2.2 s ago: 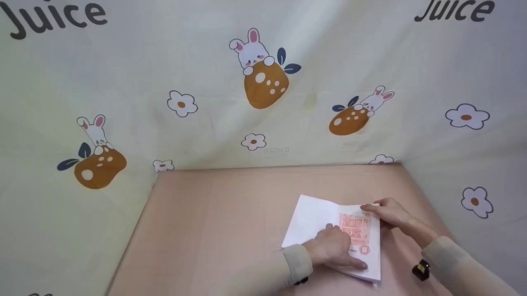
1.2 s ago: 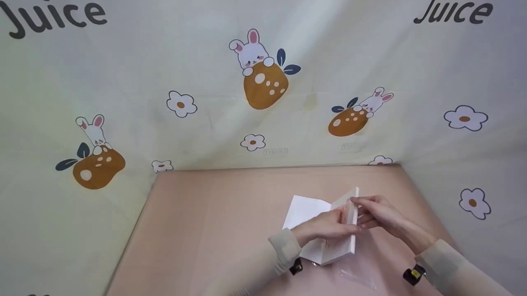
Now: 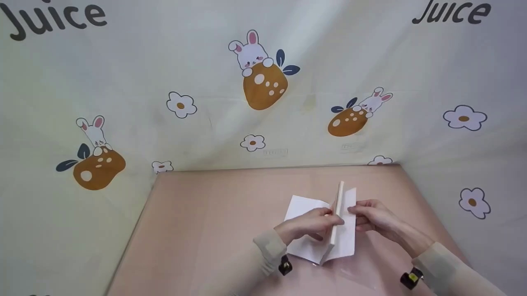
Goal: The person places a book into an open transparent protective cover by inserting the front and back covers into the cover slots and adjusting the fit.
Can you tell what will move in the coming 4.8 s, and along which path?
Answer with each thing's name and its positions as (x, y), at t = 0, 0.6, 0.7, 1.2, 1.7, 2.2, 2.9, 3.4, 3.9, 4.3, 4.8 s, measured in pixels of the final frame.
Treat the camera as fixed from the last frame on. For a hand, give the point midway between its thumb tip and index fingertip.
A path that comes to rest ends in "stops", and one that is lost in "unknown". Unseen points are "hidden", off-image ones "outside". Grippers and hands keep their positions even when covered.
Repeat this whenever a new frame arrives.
pink and yellow paperback book: (325, 227) (323, 227) (322, 227) (321, 227) (318, 227) (316, 228) stops
left hand: (339, 223) (321, 220) (318, 219) (306, 220) (292, 221) (286, 222) (285, 224) (330, 214) (338, 212) (341, 211) (337, 216)
right hand: (342, 213) (339, 214) (338, 214) (338, 215) (338, 218) (339, 220) (336, 218) (332, 215) (332, 215) (332, 216) (338, 216)

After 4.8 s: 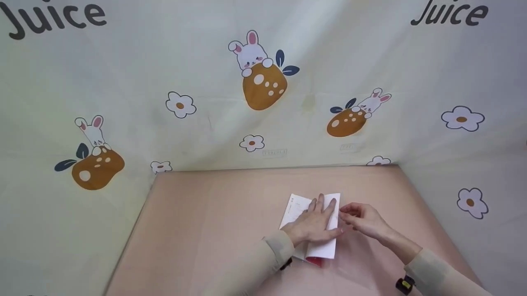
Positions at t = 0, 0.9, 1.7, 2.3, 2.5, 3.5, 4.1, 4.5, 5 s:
left hand: (336, 216) (341, 224) (340, 232) (341, 232) (342, 232) (337, 253) (338, 252) (337, 260) (338, 259)
right hand: (337, 216) (350, 226) (346, 234) (347, 234) (346, 235) (346, 236) (348, 239) (347, 236) (350, 242)

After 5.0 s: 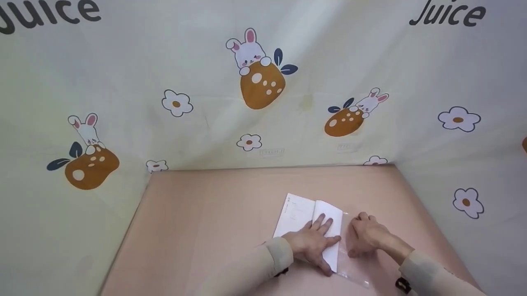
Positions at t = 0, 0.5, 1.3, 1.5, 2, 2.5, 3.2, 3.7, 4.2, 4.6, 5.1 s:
left hand: (336, 259) (336, 251) (336, 248) (336, 248) (334, 242) unknown
right hand: (347, 241) (350, 235) (336, 236) (339, 236) (346, 230) stops

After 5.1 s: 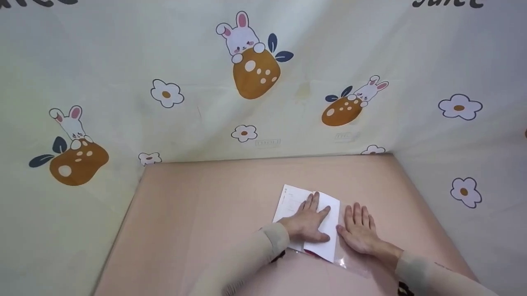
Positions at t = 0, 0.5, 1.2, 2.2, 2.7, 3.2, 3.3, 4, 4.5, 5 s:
pink and yellow paperback book: (306, 222) (308, 223) (307, 223) (309, 225) (310, 225) (317, 228) (317, 228) (317, 228) (318, 227) (316, 223)
transparent plastic book cover: (351, 241) (351, 241) (351, 241) (351, 242) (351, 242) (351, 241) (351, 240) (349, 237) (350, 233) (341, 223)
left hand: (328, 224) (336, 224) (333, 230) (323, 208) (332, 212) (341, 229) (340, 237) unknown
right hand: (340, 218) (339, 217) (338, 218) (339, 217) (340, 217) (339, 217) (339, 216) (347, 205) (357, 200) (349, 199)

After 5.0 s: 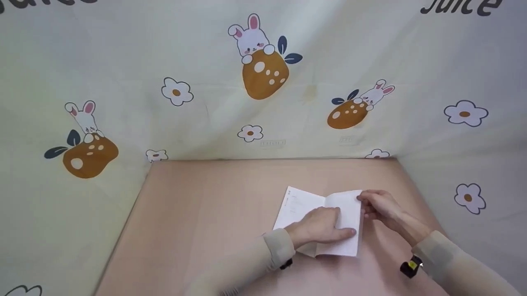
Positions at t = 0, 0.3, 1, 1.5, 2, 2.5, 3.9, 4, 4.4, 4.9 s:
pink and yellow paperback book: (319, 224) (315, 221) (306, 223) (299, 220) (300, 222) (301, 222) (296, 212) (294, 211) (287, 204) (284, 187)
transparent plastic book cover: (344, 224) (336, 221) (314, 221) (301, 220) (301, 222) (302, 222) (296, 212) (294, 211) (287, 204) (284, 187)
left hand: (342, 230) (344, 223) (309, 211) (287, 211) (287, 216) (301, 220) (308, 215) (306, 212) (292, 202) (287, 185)
right hand: (353, 201) (343, 194) (343, 200) (341, 207) (343, 213) (340, 215) (339, 217) (337, 218) (330, 218) (312, 214)

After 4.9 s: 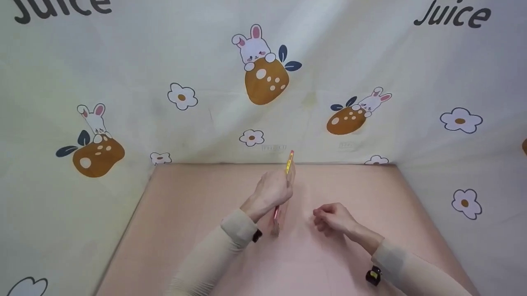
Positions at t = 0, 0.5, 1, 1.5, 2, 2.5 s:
pink and yellow paperback book: (283, 189) (294, 183) (293, 187) (289, 203) (285, 214) (285, 218)
transparent plastic book cover: (283, 189) (294, 183) (293, 187) (290, 203) (286, 214) (285, 218)
left hand: (286, 187) (287, 174) (279, 179) (271, 201) (268, 212) (267, 217)
right hand: (311, 217) (299, 200) (304, 199) (303, 213) (300, 222) (300, 227)

